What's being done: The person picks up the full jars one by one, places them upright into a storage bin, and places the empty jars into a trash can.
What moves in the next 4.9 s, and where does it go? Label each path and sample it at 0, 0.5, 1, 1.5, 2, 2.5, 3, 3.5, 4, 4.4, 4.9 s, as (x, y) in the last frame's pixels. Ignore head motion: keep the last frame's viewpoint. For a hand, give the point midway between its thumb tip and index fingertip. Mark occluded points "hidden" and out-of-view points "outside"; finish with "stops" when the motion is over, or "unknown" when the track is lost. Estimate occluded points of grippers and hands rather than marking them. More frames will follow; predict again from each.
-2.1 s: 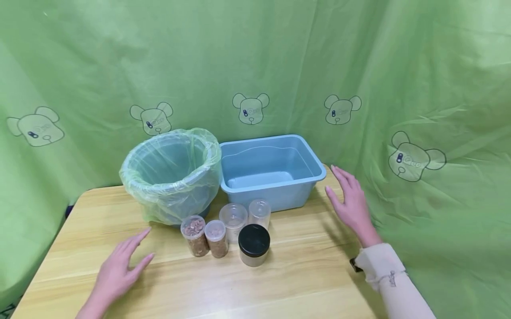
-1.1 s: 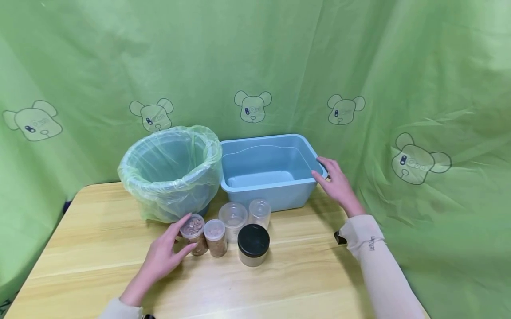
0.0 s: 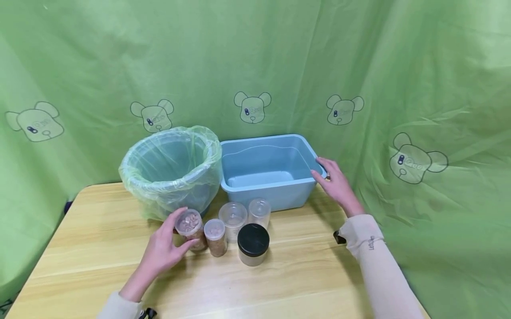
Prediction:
clear jar of reddish-brown chunks: (192, 229) (191, 222) (208, 194) (239, 163) (255, 158) (255, 162) (255, 165) (254, 170) (253, 174) stops
left hand: (205, 223) (204, 218) (222, 191) (252, 159) (269, 152) (268, 155) (267, 159) (267, 165) (265, 168) (264, 169) (264, 174)

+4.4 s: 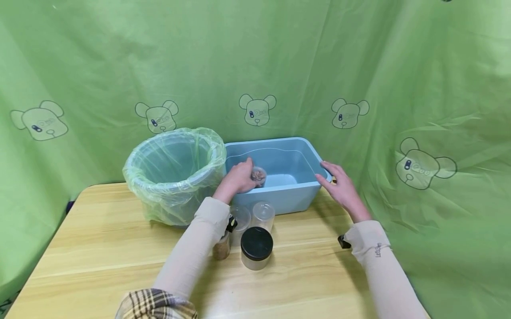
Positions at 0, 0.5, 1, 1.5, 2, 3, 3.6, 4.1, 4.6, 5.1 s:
left hand: (268, 172) (268, 176) (265, 178) (265, 178) (263, 178) (264, 177) (273, 169) (253, 201) (237, 226) (237, 232)

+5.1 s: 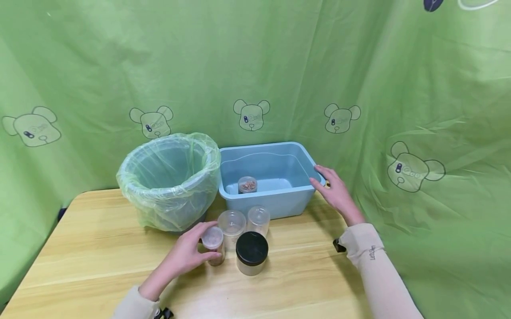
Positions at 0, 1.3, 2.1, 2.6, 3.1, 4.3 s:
slim jar of brown powder: (214, 245) (213, 237) (219, 215) (233, 204) (250, 191) (264, 172)
left hand: (232, 236) (231, 227) (234, 205) (249, 195) (265, 182) (277, 166)

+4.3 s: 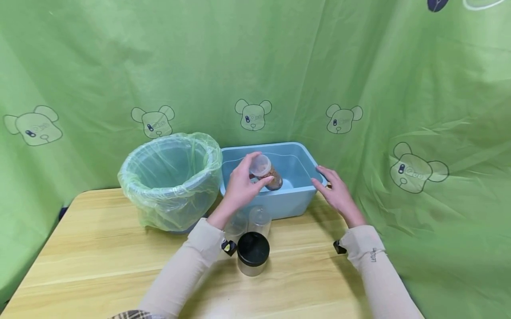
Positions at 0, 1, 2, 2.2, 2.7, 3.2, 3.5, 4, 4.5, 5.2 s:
slim jar of brown powder: (266, 172) (264, 180) (262, 185) stops
left hand: (279, 166) (281, 178) (277, 184) (276, 184) (276, 184) (276, 184) (271, 186) (272, 185) (275, 182) (264, 194)

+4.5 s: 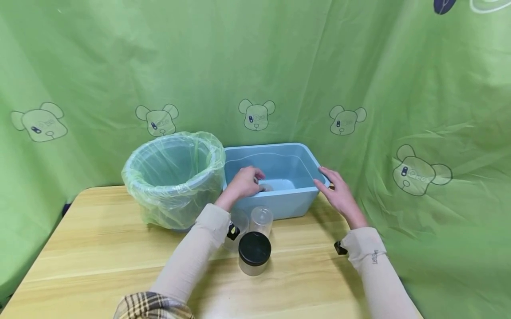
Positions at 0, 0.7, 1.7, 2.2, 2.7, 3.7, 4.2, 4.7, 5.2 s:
empty jar with black lid: (255, 253) (255, 253) (255, 253) (255, 253) (255, 253) (251, 254) (248, 226) (219, 175) (200, 159)
left hand: (278, 182) (266, 194) (256, 199) (208, 173) (156, 158) (155, 163) stops
right hand: (329, 172) (329, 172) (329, 172) (312, 183) (270, 236) (262, 247) (265, 219) (248, 166) (223, 154)

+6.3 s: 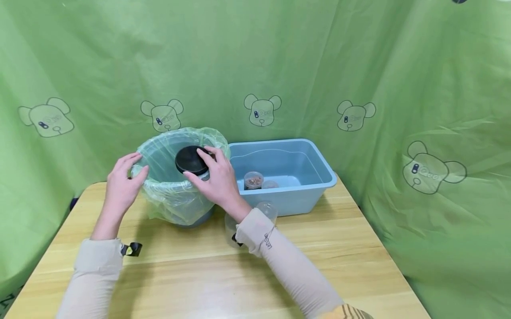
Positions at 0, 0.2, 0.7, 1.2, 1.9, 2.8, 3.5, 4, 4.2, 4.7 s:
tall empty clear jar: (267, 212) (267, 212) (267, 212) (267, 212) (267, 212) (266, 224) (271, 222) (270, 203) (273, 194) (265, 174)
right hand: (205, 161) (206, 161) (208, 162) (218, 166) (263, 212) (271, 217) (285, 204) (299, 187) (304, 177) (298, 161)

